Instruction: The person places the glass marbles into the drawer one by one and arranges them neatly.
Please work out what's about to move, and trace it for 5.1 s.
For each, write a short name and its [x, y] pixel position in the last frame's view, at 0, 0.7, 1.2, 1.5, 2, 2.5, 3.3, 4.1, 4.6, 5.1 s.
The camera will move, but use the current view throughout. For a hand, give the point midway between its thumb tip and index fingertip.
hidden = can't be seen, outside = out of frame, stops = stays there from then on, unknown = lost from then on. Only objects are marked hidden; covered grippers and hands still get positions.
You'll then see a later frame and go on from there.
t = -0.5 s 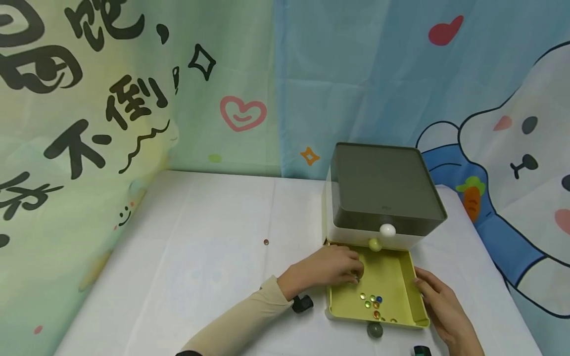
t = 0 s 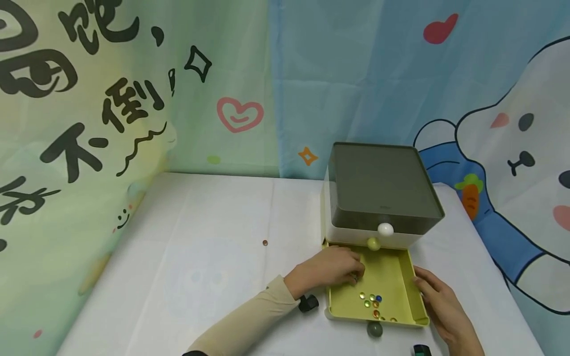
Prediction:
left hand: [362, 279] [363, 279] [363, 272] [363, 274] [356, 268] [338, 253] [289, 234] [266, 234] [273, 239] [274, 242]

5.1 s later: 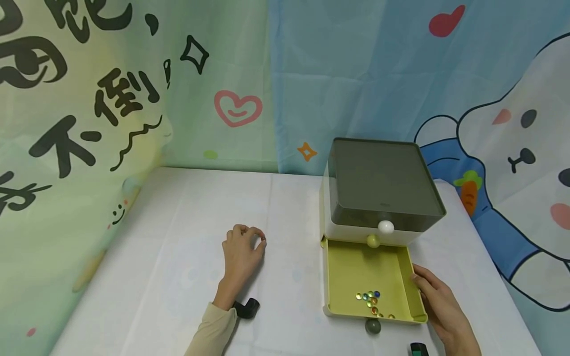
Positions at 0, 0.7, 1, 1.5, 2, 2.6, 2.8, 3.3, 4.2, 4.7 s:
amber glass marble: [264, 238] [266, 238] [272, 238] [288, 239] [308, 241] [340, 255] [352, 263] [362, 274] hidden hidden
left hand: [273, 238] [274, 239] [280, 238] [296, 240] [316, 242] [345, 255] [356, 262] [365, 272] [360, 277] [362, 267]

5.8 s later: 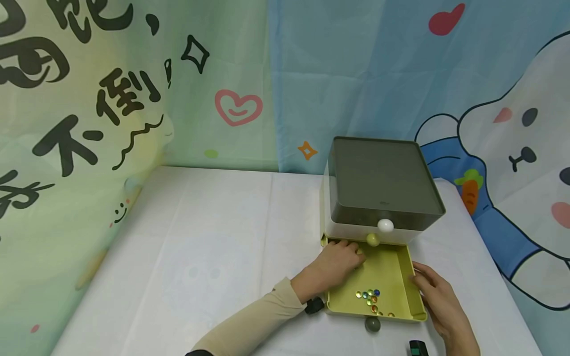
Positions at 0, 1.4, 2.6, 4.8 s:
left hand: [360, 260] [347, 249] [352, 314] [375, 318]
right hand: [413, 263] [413, 262] [417, 254] [434, 201]

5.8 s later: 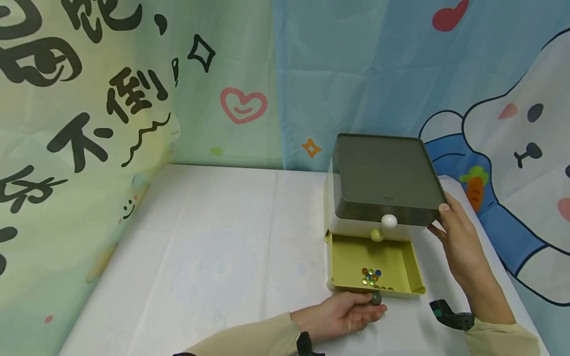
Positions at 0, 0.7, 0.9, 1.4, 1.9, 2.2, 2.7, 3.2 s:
yellow-green drawer with dark knob: [373, 264] [371, 251] [371, 250] [369, 244] [366, 240] stops
left hand: [379, 295] [375, 266] [375, 261] [372, 250] [370, 244] [371, 243] [373, 242] [343, 248]

